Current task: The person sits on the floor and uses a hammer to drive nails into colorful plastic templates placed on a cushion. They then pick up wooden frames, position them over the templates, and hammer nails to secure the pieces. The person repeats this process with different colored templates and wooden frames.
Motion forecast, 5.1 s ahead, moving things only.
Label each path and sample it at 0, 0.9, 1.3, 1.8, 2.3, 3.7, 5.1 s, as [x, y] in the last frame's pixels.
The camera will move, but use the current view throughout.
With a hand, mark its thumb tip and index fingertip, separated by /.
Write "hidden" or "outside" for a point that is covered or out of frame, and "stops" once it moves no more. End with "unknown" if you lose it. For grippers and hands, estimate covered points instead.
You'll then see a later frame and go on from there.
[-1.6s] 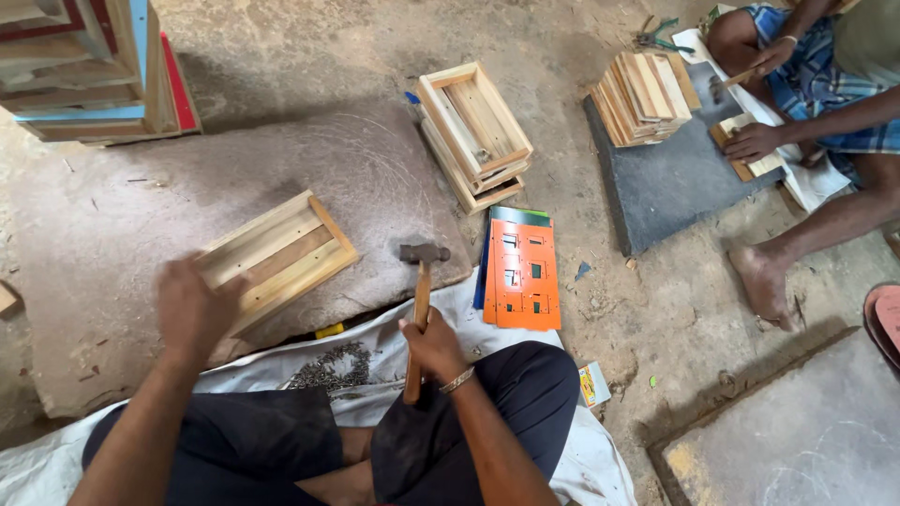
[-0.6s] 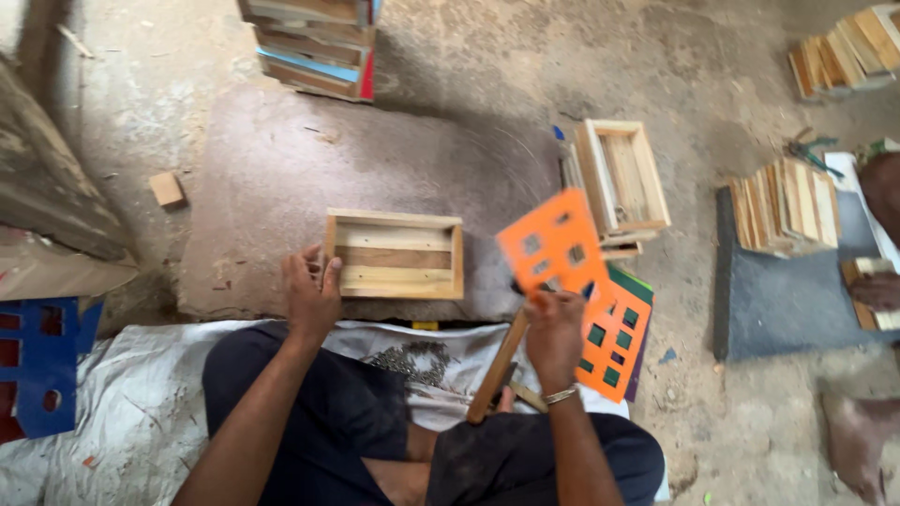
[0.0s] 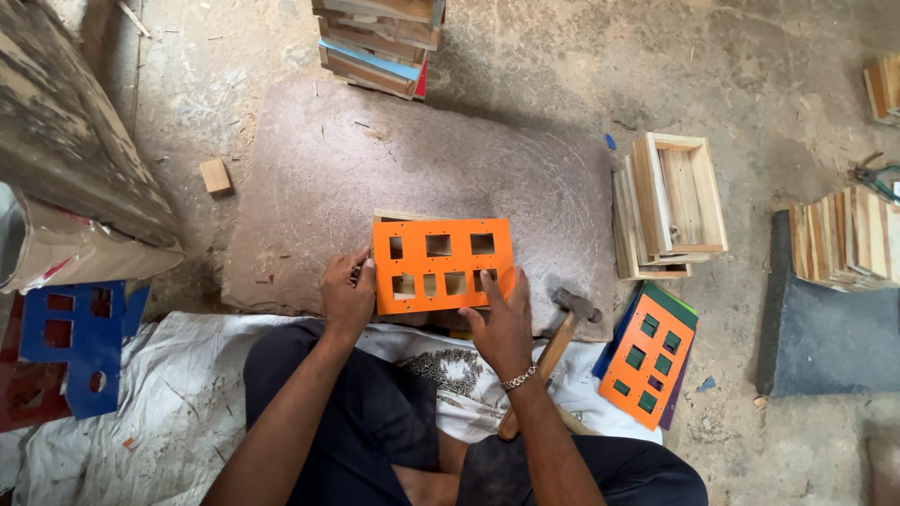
ball-peen hammer with wooden handle: [551, 351] [551, 351] [551, 351] [551, 351] [551, 351] [554, 354] [553, 316]
left hand: [369, 262]/[368, 246] [381, 210]/[385, 197] [381, 212]/[385, 200] [374, 236]/[373, 231] [386, 251]/[374, 261] [464, 308]/[461, 304] [488, 228]/[490, 226]
right hand: [461, 311]/[486, 274] [477, 308]/[487, 281] [481, 305]/[489, 283] [484, 290]/[520, 254] [490, 293]/[517, 262] [537, 375]/[549, 361] [535, 346]/[571, 319]

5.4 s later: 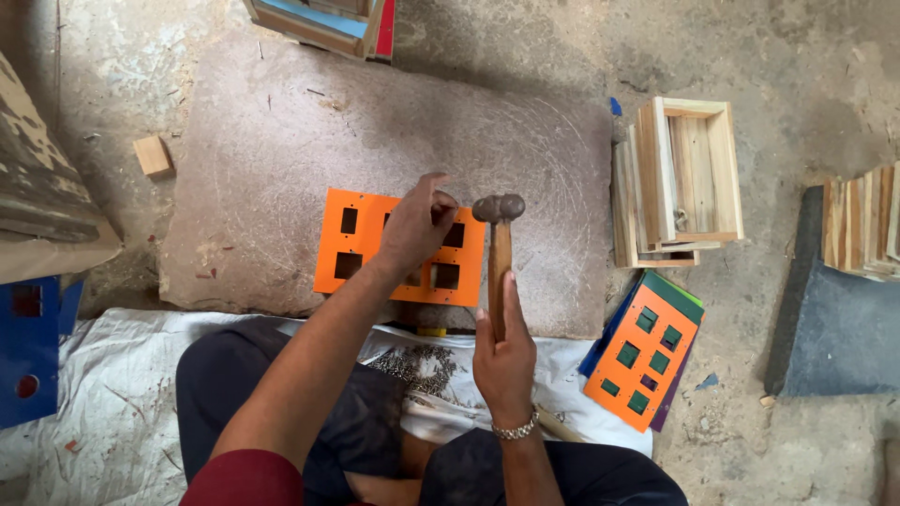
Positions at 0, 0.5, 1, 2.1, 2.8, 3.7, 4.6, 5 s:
ball-peen hammer with wooden handle: [499, 274] [488, 265] [497, 266] [515, 304] [520, 380] [527, 364] [451, 262] [415, 234]
left hand: [454, 213]/[448, 179] [454, 211]/[438, 177] [451, 211]/[434, 174] [436, 204]/[427, 190] [413, 401]/[414, 396] [362, 188]/[365, 181] [368, 188]/[375, 186] [367, 190]/[341, 139]
right hand: [480, 311]/[511, 274] [477, 302]/[500, 262] [484, 302]/[510, 259] [490, 332]/[532, 296] [504, 400]/[537, 368] [510, 378]/[542, 350] [429, 310]/[457, 265] [400, 277]/[419, 231]

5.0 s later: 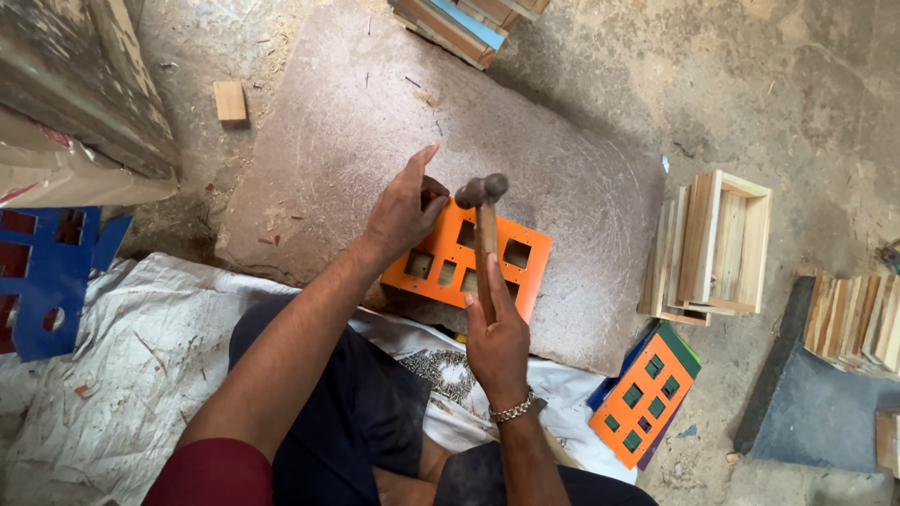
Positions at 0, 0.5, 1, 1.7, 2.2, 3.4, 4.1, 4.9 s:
shallow wooden box frame: [463, 264] [463, 264] [463, 264] [463, 264] [463, 259] [504, 305] [462, 275] [464, 284]
orange plastic template with cutouts: [467, 254] [467, 254] [467, 254] [467, 254] [468, 248] [500, 335] [470, 287] [470, 274]
ball-peen hammer with wooden handle: [487, 256] [490, 250] [549, 237] [499, 252] [484, 394] [533, 444] [538, 422] [536, 400]
left hand: [441, 199]/[433, 143] [444, 198]/[429, 138] [430, 197]/[423, 138] [424, 200]/[426, 151] [459, 215]/[453, 190] [456, 337]/[453, 286] [429, 304]/[413, 277] [428, 267]/[401, 252]
right hand: [469, 297]/[496, 255] [470, 293]/[495, 250] [516, 295]/[559, 255] [473, 294]/[498, 255] [464, 427]/[500, 388] [498, 496]/[545, 457] [511, 459]/[554, 421] [517, 419]/[553, 384]

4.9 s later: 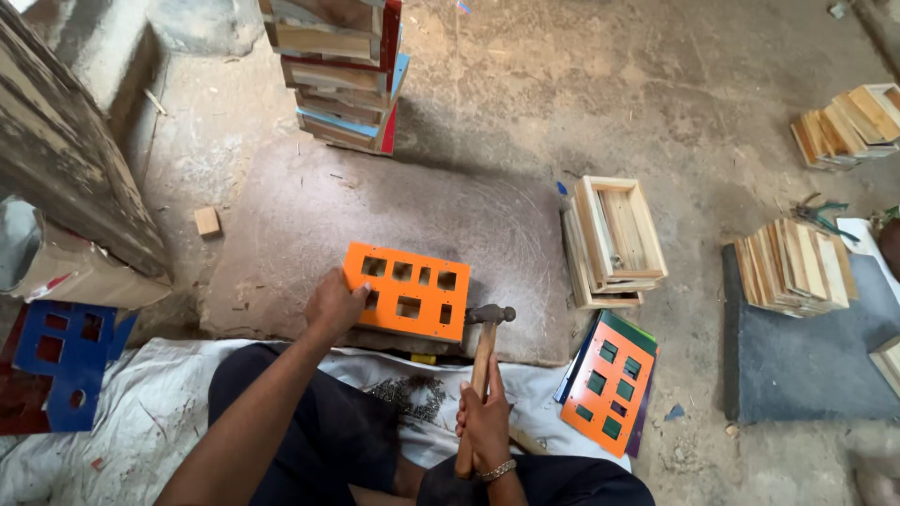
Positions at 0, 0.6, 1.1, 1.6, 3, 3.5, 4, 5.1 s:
ball-peen hammer with wooden handle: [478, 374] [469, 396] [472, 377] [474, 376] [475, 379] [484, 373] [491, 360] [472, 291]
left hand: [367, 288]/[347, 284] [508, 327]/[482, 247] [404, 417]/[409, 408] [403, 414]/[405, 414] [421, 398]/[421, 395] [430, 290]/[430, 285] [442, 255]/[444, 253] [442, 261]/[435, 229]
right hand: [462, 390]/[493, 361] [464, 381]/[462, 379] [463, 383]/[462, 382] [465, 380]/[464, 382] [464, 384]/[464, 386] [475, 376]/[475, 382] [479, 367]/[481, 370] [463, 319]/[480, 290]

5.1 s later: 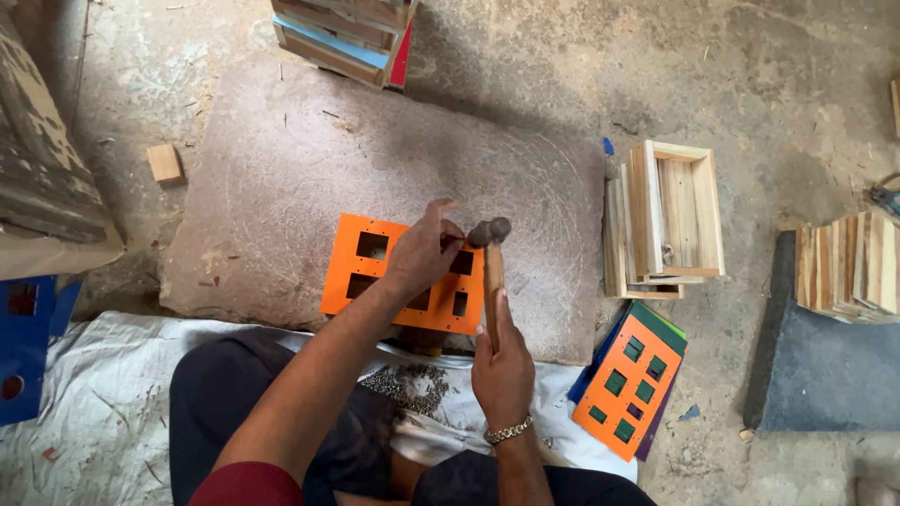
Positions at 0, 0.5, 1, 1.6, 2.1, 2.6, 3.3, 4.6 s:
ball-peen hammer with wooden handle: [494, 292] [496, 290] [493, 290] [496, 292] [496, 293] [495, 291] [515, 374] [512, 393]
left hand: [458, 244]/[452, 201] [458, 243]/[446, 204] [458, 242]/[445, 201] [458, 242]/[443, 194] [442, 228]/[435, 193] [442, 231]/[436, 197] [433, 419]/[440, 404] [360, 241]/[366, 239]
right hand: [480, 328]/[504, 292] [483, 325]/[506, 288] [484, 335]/[503, 292] [484, 331]/[502, 289] [476, 313]/[497, 282] [477, 330]/[504, 294] [500, 386]/[529, 369] [498, 402]/[527, 376]

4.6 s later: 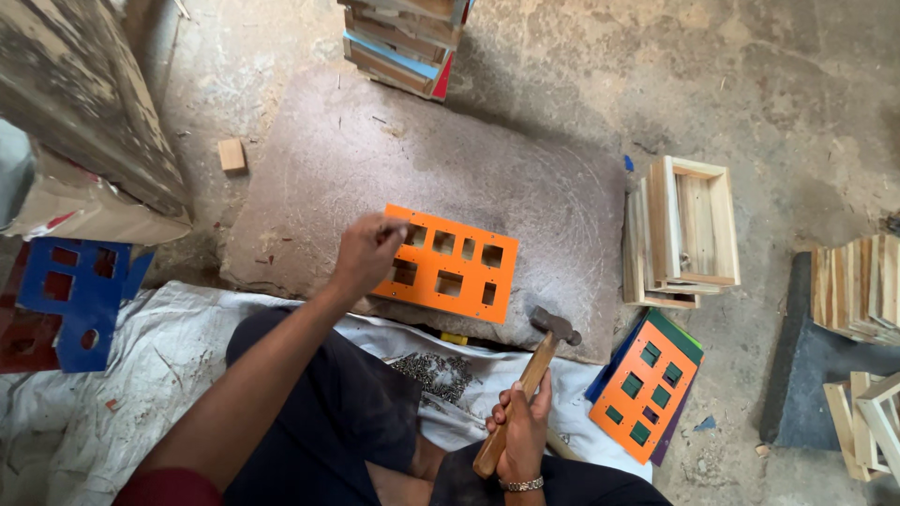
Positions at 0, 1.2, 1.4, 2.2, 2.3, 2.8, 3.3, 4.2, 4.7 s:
shallow wooden box frame: [440, 271] [440, 271] [440, 271] [440, 271] [440, 271] [440, 271] [440, 271] [459, 265] [473, 265]
orange plastic template with cutouts: [443, 263] [443, 263] [443, 263] [443, 263] [443, 263] [443, 263] [443, 263] [467, 285] [480, 287]
ball-peen hammer with wooden handle: [530, 381] [453, 259] [449, 247] [444, 240] [446, 240] [434, 237] [445, 244] [483, 374] [570, 324]
left hand: [401, 232]/[405, 231] [408, 207]/[405, 177] [412, 206]/[397, 171] [410, 205]/[391, 167] [410, 205]/[388, 165] [400, 203]/[390, 179] [395, 199]/[386, 178] [458, 267]/[463, 193] [478, 276]/[475, 226]
right hand: [517, 387]/[544, 368] [444, 297]/[462, 260] [437, 279]/[454, 242] [436, 276]/[446, 236] [438, 272]/[451, 231] [429, 272]/[439, 231] [436, 284]/[451, 246] [466, 404]/[490, 367] [541, 377]/[586, 324]

